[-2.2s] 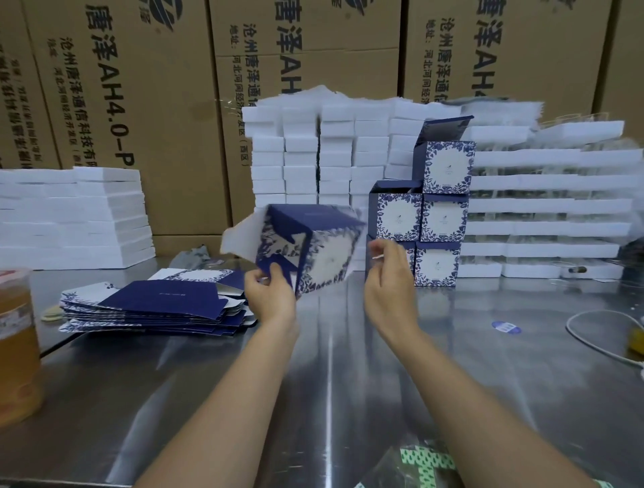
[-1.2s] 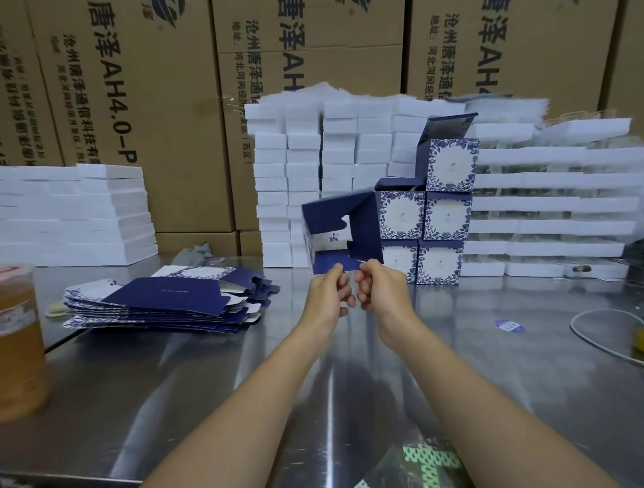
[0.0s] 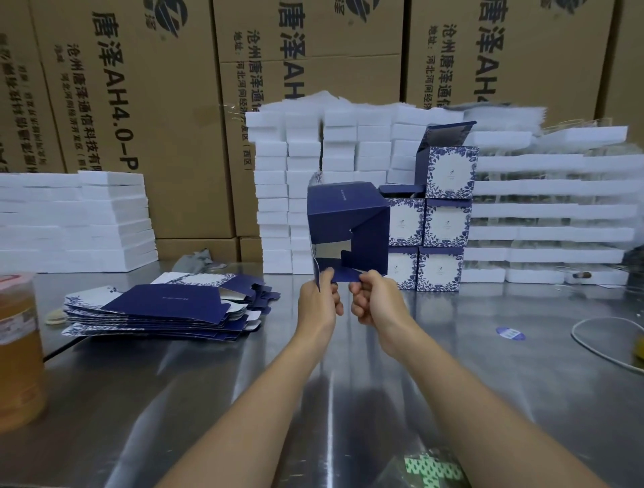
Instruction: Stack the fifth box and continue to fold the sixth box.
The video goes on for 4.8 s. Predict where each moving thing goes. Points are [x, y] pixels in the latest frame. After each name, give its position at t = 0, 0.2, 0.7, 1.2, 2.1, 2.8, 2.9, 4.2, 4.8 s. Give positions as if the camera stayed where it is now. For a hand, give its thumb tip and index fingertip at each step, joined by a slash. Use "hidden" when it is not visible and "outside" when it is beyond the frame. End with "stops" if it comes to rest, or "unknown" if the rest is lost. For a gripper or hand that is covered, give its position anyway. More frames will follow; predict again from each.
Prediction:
navy and white floral cardboard box: [348, 229] [345, 238] [337, 238] [358, 242] [357, 250] [331, 256] [337, 250] [358, 240] [350, 240]
left hand: [329, 273]/[331, 294] [328, 277]/[329, 291] [332, 272]/[335, 291] [365, 307]/[359, 293] [371, 278]/[326, 237] [323, 278]/[296, 247] [331, 275]/[301, 248] [337, 284]/[337, 296] [329, 282]/[330, 293]
right hand: [360, 279]/[353, 293] [362, 277]/[355, 292] [366, 281]/[359, 294] [387, 263]/[378, 283] [404, 258]/[389, 242] [337, 283]/[333, 307] [346, 283]/[338, 298] [370, 284]/[369, 291] [368, 282]/[367, 291]

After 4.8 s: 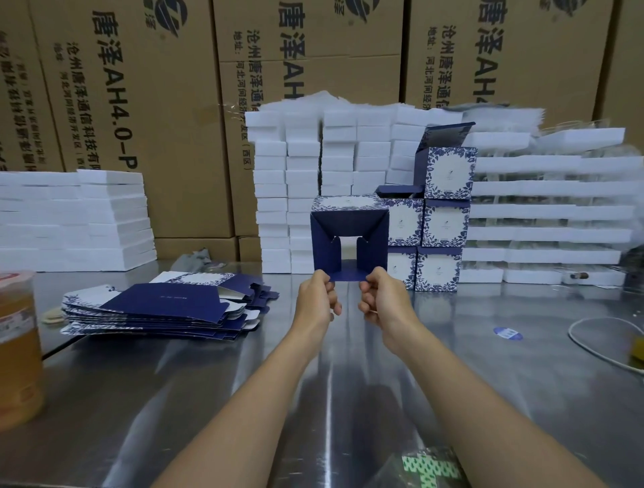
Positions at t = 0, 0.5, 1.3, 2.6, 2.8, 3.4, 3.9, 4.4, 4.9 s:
navy and white floral cardboard box: [349, 239] [332, 248] [344, 260] [342, 261] [341, 259] [349, 261] [352, 264] [334, 287] [337, 295]
left hand: [327, 282]/[328, 292] [328, 272]/[313, 257] [318, 266]/[316, 258] [334, 269]/[306, 249] [332, 268]/[311, 250] [337, 264]/[327, 255] [287, 246]/[316, 255] [299, 247]/[308, 252] [285, 276]/[288, 283]
right hand: [367, 282]/[365, 291] [352, 290]/[354, 301] [369, 272]/[366, 268] [355, 274]/[360, 256] [353, 271]/[365, 256] [355, 267]/[373, 255] [389, 241]/[377, 242] [365, 260]/[360, 264] [382, 278]/[381, 280]

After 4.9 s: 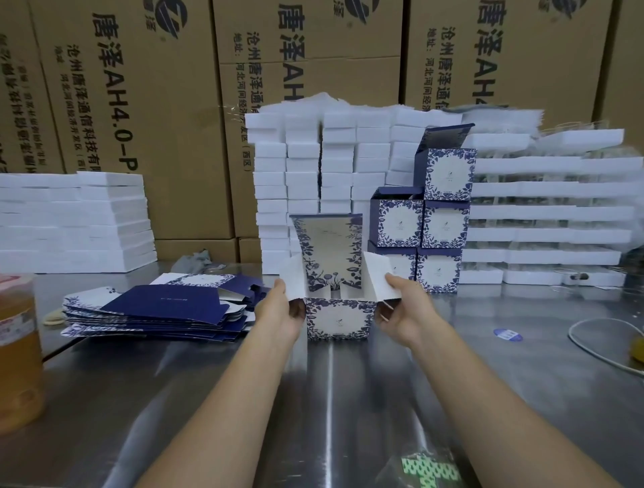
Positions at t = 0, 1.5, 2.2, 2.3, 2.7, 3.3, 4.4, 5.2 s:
navy and white floral cardboard box: [337, 297] [378, 288] [361, 281] [362, 286] [326, 267] [338, 245] [340, 242] [323, 243]
left hand: [285, 278]/[288, 285] [334, 265]/[344, 271] [348, 269]/[325, 260] [334, 281]/[333, 267] [302, 278]/[303, 286] [327, 269]/[328, 276] [319, 278]/[320, 295] [305, 277]/[310, 289]
right hand: [382, 280]/[381, 282] [361, 307]/[357, 306] [363, 269]/[357, 269] [354, 281]/[353, 290] [306, 289]/[313, 310] [343, 280]/[333, 292] [342, 285]/[343, 297] [353, 289]/[356, 294]

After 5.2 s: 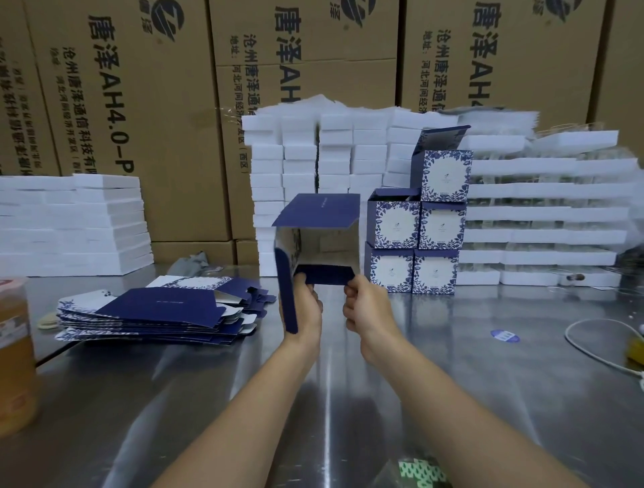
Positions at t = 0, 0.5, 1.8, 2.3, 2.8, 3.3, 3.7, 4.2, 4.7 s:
navy and white floral cardboard box: [320, 244] [318, 245] [330, 287] [338, 284] [366, 258] [351, 257] [346, 254] [336, 256] [345, 254]
left hand: [302, 279]/[307, 291] [309, 278]/[314, 293] [312, 251]/[303, 276] [339, 278]/[318, 236] [338, 284]/[352, 297] [334, 289]/[351, 307] [330, 285]/[347, 314] [319, 294]/[346, 293] [324, 285]/[354, 291]
right hand: [350, 291]/[353, 296] [344, 291]/[348, 296] [343, 270]/[350, 265] [357, 307]/[355, 316] [363, 288]/[360, 300] [344, 293]/[350, 305] [342, 297]/[348, 309] [354, 298]/[354, 304] [369, 285]/[368, 301]

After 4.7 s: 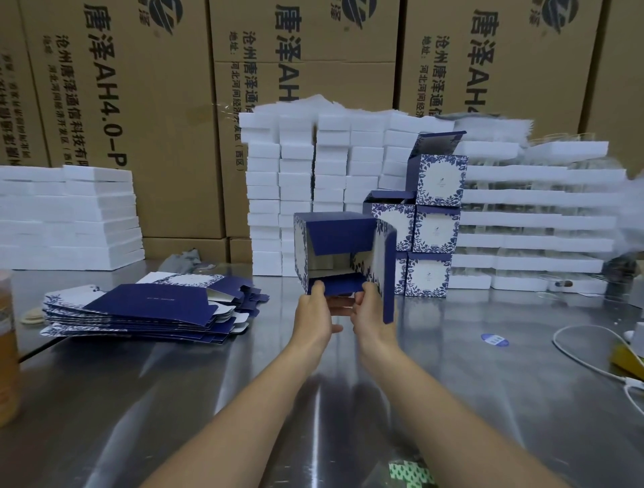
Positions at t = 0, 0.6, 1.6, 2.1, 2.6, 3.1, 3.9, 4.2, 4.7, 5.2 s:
navy and white floral cardboard box: [340, 255] [318, 265] [339, 317] [339, 317] [338, 315] [336, 315] [336, 315] [337, 313] [342, 287] [341, 312]
left hand: [318, 285]/[348, 292] [293, 275]/[298, 302] [315, 279]/[306, 280] [341, 286]/[344, 282] [342, 290]/[342, 287] [331, 293]/[332, 287] [316, 291]/[314, 280] [317, 295]/[316, 281] [318, 307]/[314, 258] [335, 306]/[334, 286]
right hand: [362, 287]/[362, 302] [355, 297]/[377, 248] [356, 280]/[372, 268] [348, 281]/[343, 288] [346, 290]/[341, 288] [354, 293]/[353, 291] [363, 295]/[363, 288] [365, 292]/[366, 291] [375, 306]/[371, 256] [358, 299]/[355, 281]

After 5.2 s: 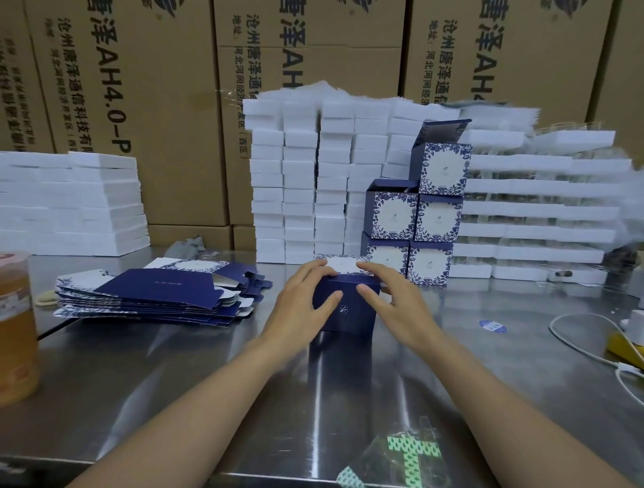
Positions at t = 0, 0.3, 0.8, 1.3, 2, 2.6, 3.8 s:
navy and white floral cardboard box: [343, 297] [342, 296] [341, 293] [340, 293] [342, 296] [327, 299] [357, 287]
left hand: [337, 291]/[337, 272] [340, 290]/[341, 288] [328, 281]/[333, 286] [323, 283]/[324, 288] [327, 291]/[323, 277] [312, 278]/[308, 255] [350, 267]/[355, 258]
right hand: [360, 285]/[357, 267] [355, 289]/[351, 291] [362, 284]/[359, 291] [367, 287]/[366, 292] [353, 299]/[353, 280] [365, 303]/[350, 269] [367, 304]/[393, 253]

